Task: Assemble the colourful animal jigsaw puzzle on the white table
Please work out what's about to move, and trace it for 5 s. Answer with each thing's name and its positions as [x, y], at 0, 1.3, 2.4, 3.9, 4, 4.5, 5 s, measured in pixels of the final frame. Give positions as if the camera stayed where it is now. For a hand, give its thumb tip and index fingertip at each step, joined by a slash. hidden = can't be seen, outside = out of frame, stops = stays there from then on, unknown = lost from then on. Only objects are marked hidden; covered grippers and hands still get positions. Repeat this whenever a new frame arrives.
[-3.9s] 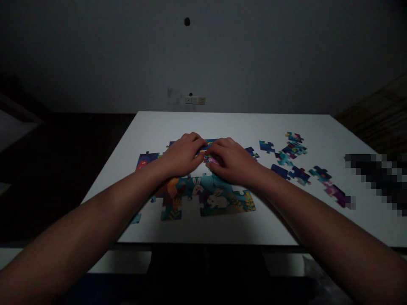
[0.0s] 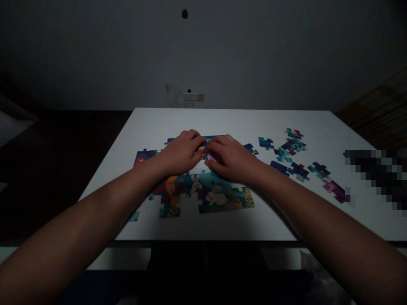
dark blue puzzle piece: [251, 149] [251, 149] [251, 149] [249, 149] [249, 149] [244, 152] [217, 148]
right hand: [207, 160]/[203, 154] [206, 161]/[203, 155] [213, 154]/[206, 154] [251, 155]/[251, 146] [253, 157]/[249, 147] [246, 156]/[247, 146] [219, 149]/[217, 147]

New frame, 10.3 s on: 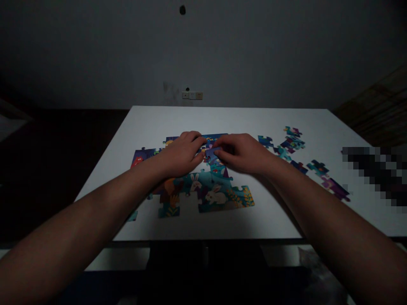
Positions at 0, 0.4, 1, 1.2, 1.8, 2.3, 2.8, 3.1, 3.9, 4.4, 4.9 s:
dark blue puzzle piece: [212, 155] [214, 155] [212, 155] [213, 155] [212, 155] [223, 136] [223, 141] [222, 141] [224, 146] [222, 149] [221, 151]
right hand: [216, 153]/[211, 152] [215, 154]/[211, 153] [215, 153]/[212, 153] [215, 154]/[212, 153] [215, 153]/[210, 152] [225, 133]/[223, 131] [227, 136]/[223, 137] [226, 138]/[222, 139] [220, 145]/[216, 144] [218, 148]/[214, 147] [218, 150]/[213, 150]

